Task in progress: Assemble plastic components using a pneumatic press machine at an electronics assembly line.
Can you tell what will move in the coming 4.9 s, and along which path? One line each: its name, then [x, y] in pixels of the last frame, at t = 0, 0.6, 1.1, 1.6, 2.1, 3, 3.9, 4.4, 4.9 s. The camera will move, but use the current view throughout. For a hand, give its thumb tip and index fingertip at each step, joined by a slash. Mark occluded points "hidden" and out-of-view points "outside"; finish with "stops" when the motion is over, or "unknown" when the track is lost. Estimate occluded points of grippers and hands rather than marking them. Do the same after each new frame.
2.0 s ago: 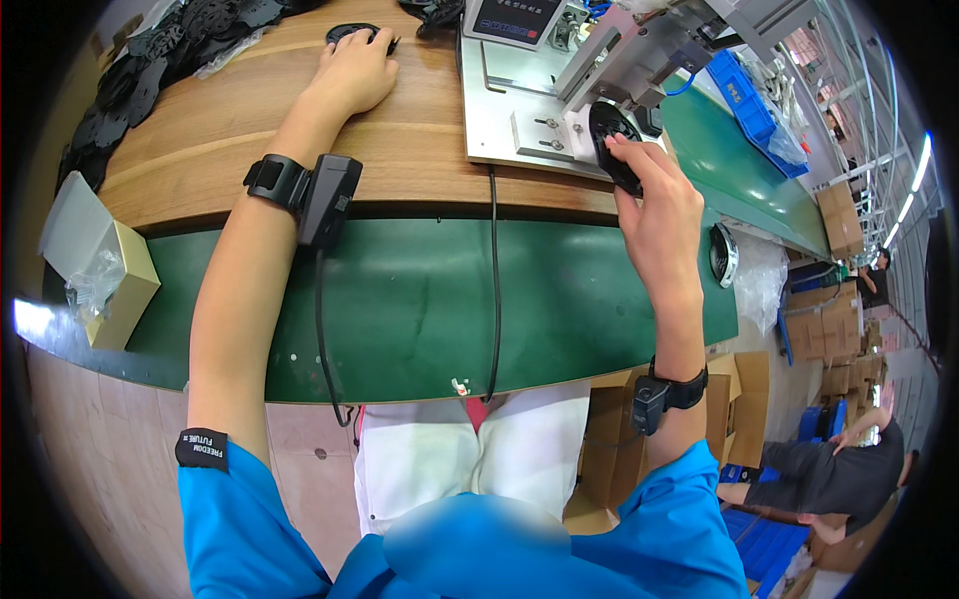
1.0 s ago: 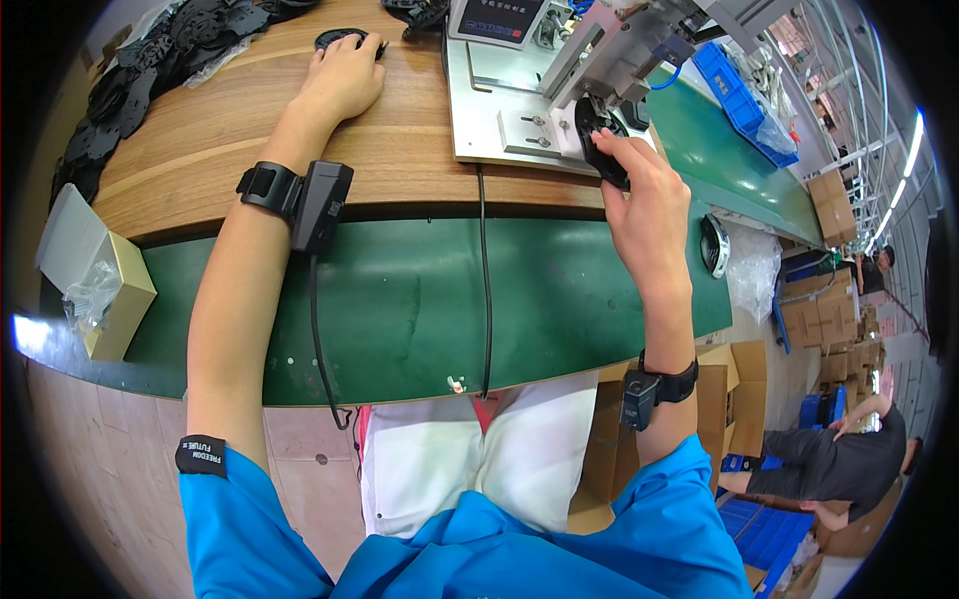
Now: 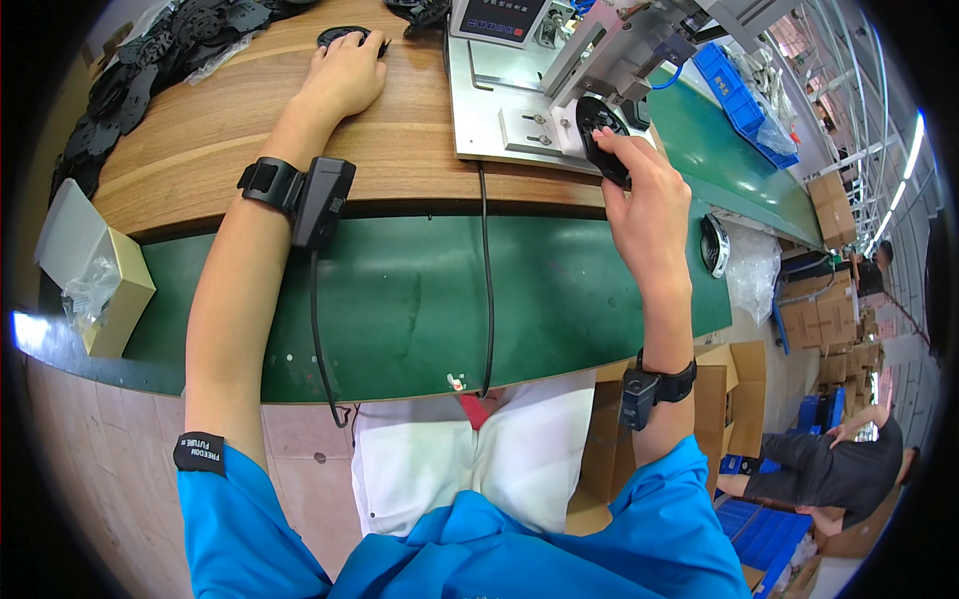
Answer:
black plastic mouse base: [601, 138] [598, 136] [549, 149] [531, 157] [541, 157] [543, 164] [569, 448] [680, 394] [682, 146]
left hand: [373, 61]/[375, 37] [475, 17]/[460, 15] [551, 132]/[534, 106] [501, 61]/[487, 68] [465, 67]/[463, 57] [462, 77]/[462, 68] [332, 66]/[332, 47] [336, 89]/[328, 81] [345, 96]/[339, 86]
right hand: [613, 177]/[602, 137] [598, 171]/[598, 145] [556, 202]/[560, 182] [546, 205]/[547, 184] [553, 199]/[557, 176] [555, 198]/[562, 178] [575, 450]/[582, 446] [672, 428]/[686, 422] [715, 142]/[722, 125]

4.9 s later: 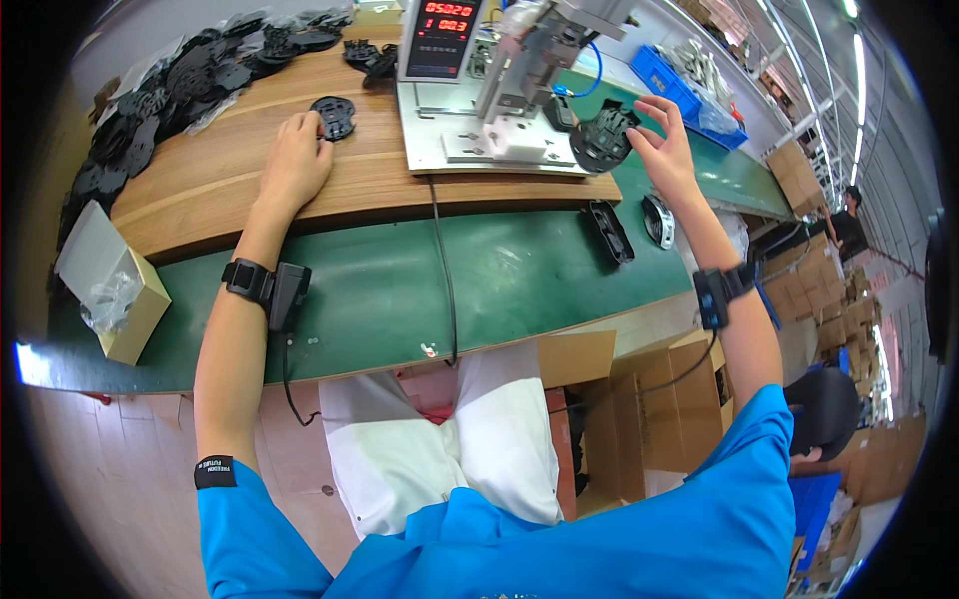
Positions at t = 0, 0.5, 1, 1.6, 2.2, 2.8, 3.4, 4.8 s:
black plastic mouse base: [605, 136] [591, 111] [576, 116] [595, 146] [583, 105] [577, 104] [578, 92] [578, 107]
right hand: [633, 126]/[637, 110] [600, 88]/[598, 77] [574, 94]/[587, 89] [589, 136]/[589, 138] [572, 108]/[594, 81] [557, 111]/[575, 74] [553, 104]/[589, 70] [555, 119]/[585, 86]

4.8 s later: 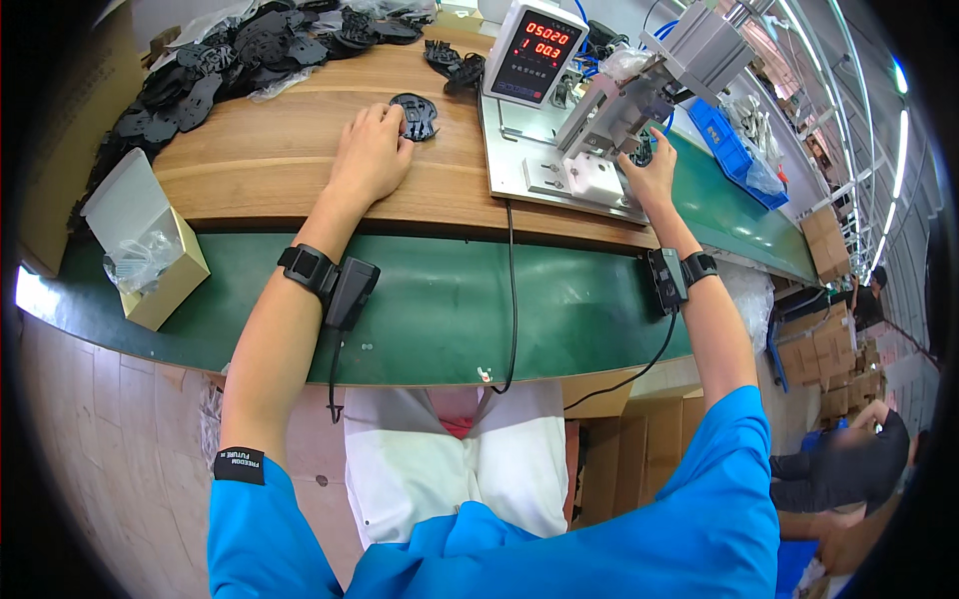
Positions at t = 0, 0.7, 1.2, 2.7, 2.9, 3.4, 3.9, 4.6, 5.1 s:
black plastic mouse base: [641, 147] [676, 186] [610, 470] hidden hidden hidden hidden hidden hidden
heap of black plastic mouse bases: [183, 99] [183, 99] [183, 99] [183, 99] [183, 99] [143, 145] [163, 131] [242, 96] [297, 108]
left hand: [400, 139]/[396, 128] [407, 145]/[403, 123] [383, 135]/[386, 123] [409, 158]/[396, 107] [295, 70]/[288, 33] [96, 163]/[75, 179] [130, 144]/[118, 154] [239, 111]/[186, 124] [267, 67]/[231, 91]
right hand: [617, 154]/[651, 126] [656, 204]/[687, 181] [612, 475]/[610, 472] [487, 373]/[488, 356] [492, 372]/[494, 355] [493, 376]/[497, 360] [496, 381]/[500, 364] [496, 379]/[499, 362] [492, 371]/[495, 354]

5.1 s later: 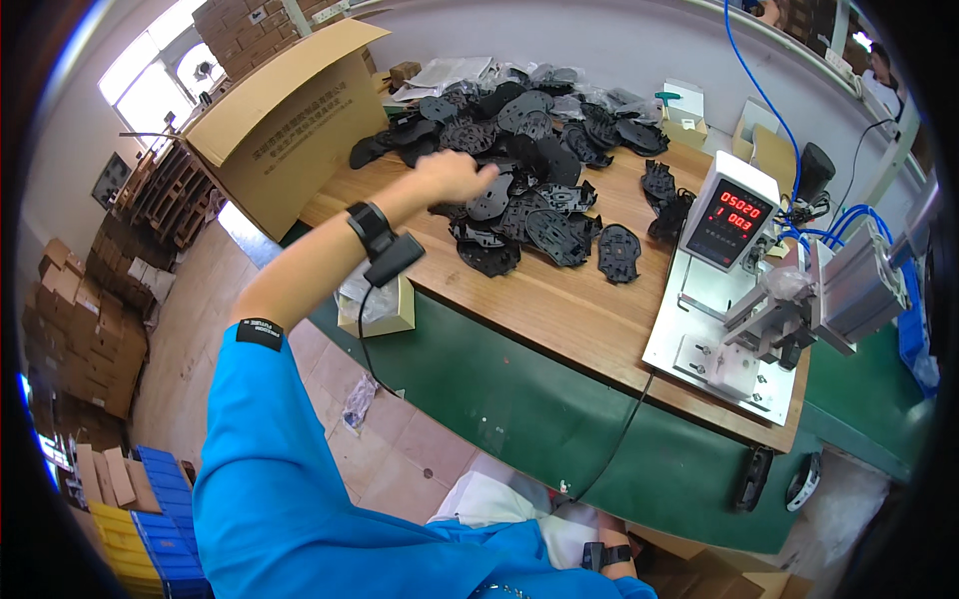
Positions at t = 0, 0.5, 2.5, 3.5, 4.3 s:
black plastic mouse base: hidden hidden [422, 234] [597, 556] [523, 568]
left hand: [499, 170]/[467, 175] [405, 117]/[380, 112] [446, 234]/[439, 212] [572, 554]/[583, 554] [499, 560]/[517, 561]

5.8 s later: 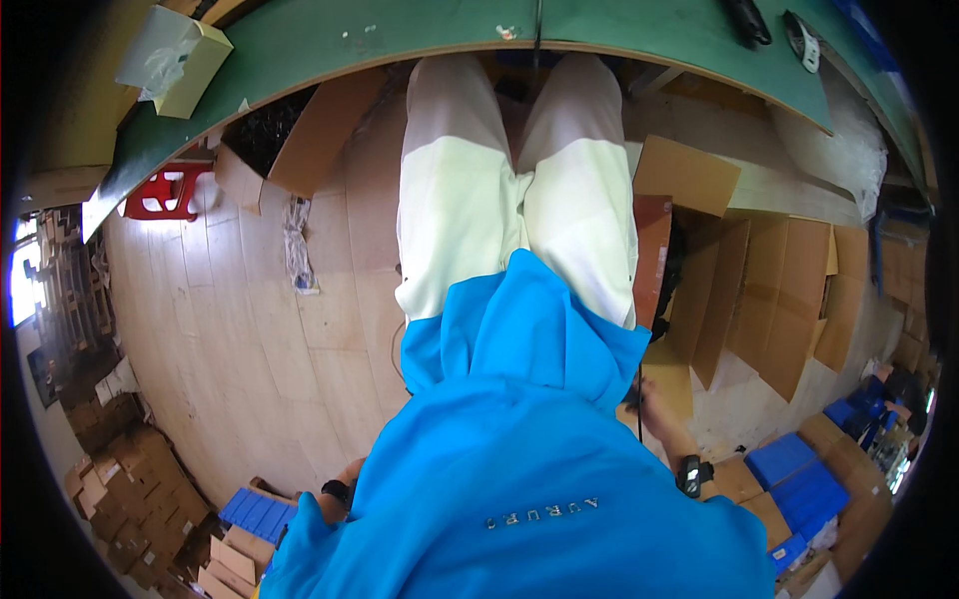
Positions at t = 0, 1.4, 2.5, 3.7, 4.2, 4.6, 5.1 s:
black plastic mouse base: [634, 395] [625, 317] [728, 310] [749, 416] [709, 324] [839, 208] outside
left hand: [391, 468]/[390, 454] [355, 351]/[364, 351] [114, 382]/[122, 372] [157, 437]/[156, 437] [189, 347]/[179, 335] [88, 351]/[82, 336] outside
right hand: [630, 385]/[626, 384] [618, 328]/[606, 322] [728, 307]/[720, 314] [751, 416]/[756, 418] [715, 338]/[725, 330] [849, 250]/[861, 229] outside

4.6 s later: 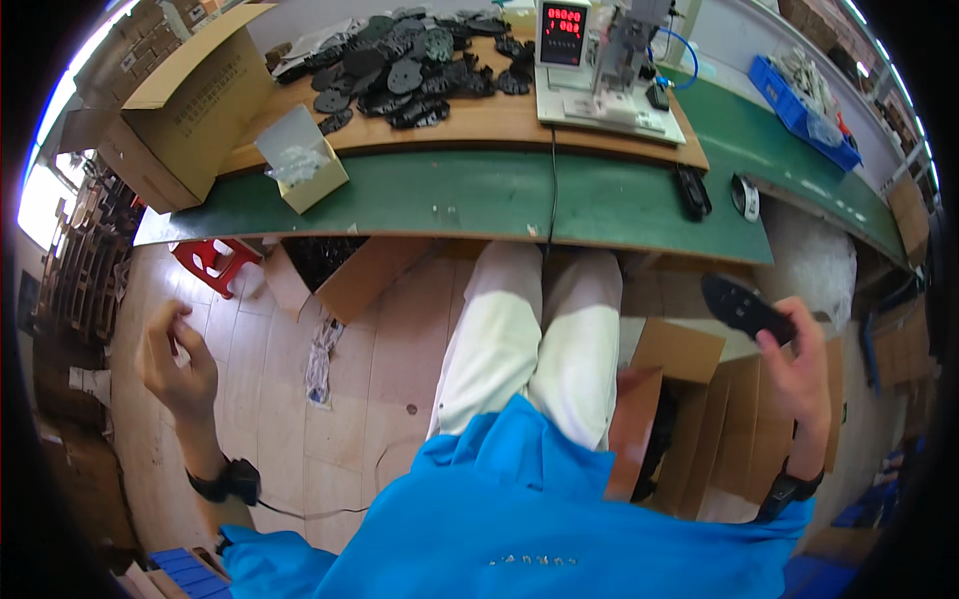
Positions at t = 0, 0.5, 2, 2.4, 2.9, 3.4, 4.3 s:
black plastic mouse base: [746, 310] [630, 128] [622, 109] stops
black plastic mouse base: [430, 115] [430, 115] [436, 127] [436, 131] [433, 126] [450, 119] [524, 104]
left hand: [177, 314]/[181, 299] [408, 146]/[410, 120] [424, 154]/[429, 133] [423, 148]/[425, 135] [419, 145]/[424, 129] [435, 128]/[433, 110] [519, 111]/[523, 90]
right hand: [760, 335]/[766, 317] [639, 145]/[644, 133] [637, 129]/[626, 113] [632, 126]/[624, 111] [631, 129]/[624, 112] stops

